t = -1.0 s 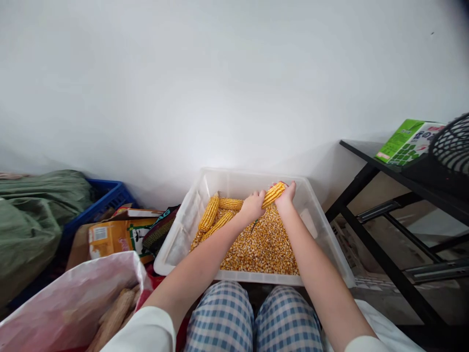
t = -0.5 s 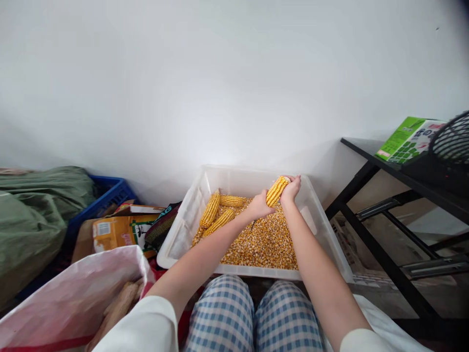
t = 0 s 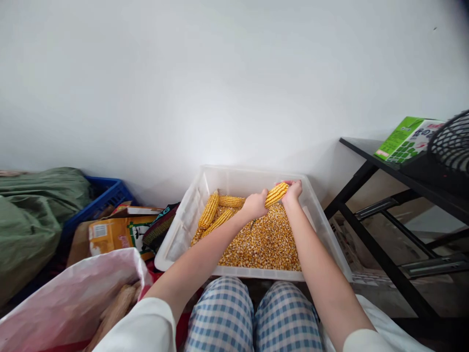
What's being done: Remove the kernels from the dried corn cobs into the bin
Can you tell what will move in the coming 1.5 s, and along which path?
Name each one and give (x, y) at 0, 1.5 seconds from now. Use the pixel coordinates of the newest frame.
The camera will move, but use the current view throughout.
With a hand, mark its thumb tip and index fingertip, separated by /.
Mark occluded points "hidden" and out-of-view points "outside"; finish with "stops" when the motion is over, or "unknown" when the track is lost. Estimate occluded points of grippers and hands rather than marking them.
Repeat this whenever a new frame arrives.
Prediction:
left hand: (265, 210)/(266, 198) (266, 185)/(273, 196)

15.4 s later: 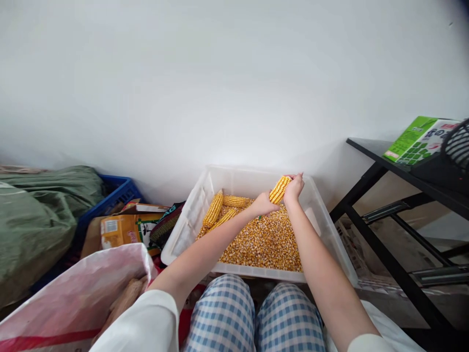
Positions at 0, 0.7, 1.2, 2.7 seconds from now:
dried yellow corn cob: (279, 190) (265, 182) (266, 185) (244, 183)
left hand: (278, 208)/(278, 198) (270, 199)/(268, 191) (272, 202)/(269, 195) (245, 172)/(246, 178)
right hand: (301, 172)/(286, 176) (275, 169)/(267, 174) (276, 171)/(267, 177) (249, 180)/(243, 179)

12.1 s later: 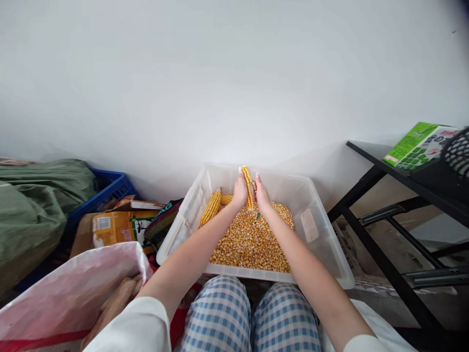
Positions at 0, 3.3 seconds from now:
dried yellow corn cob: (248, 186) (263, 194)
right hand: (256, 177)/(244, 182) (277, 172)/(269, 176)

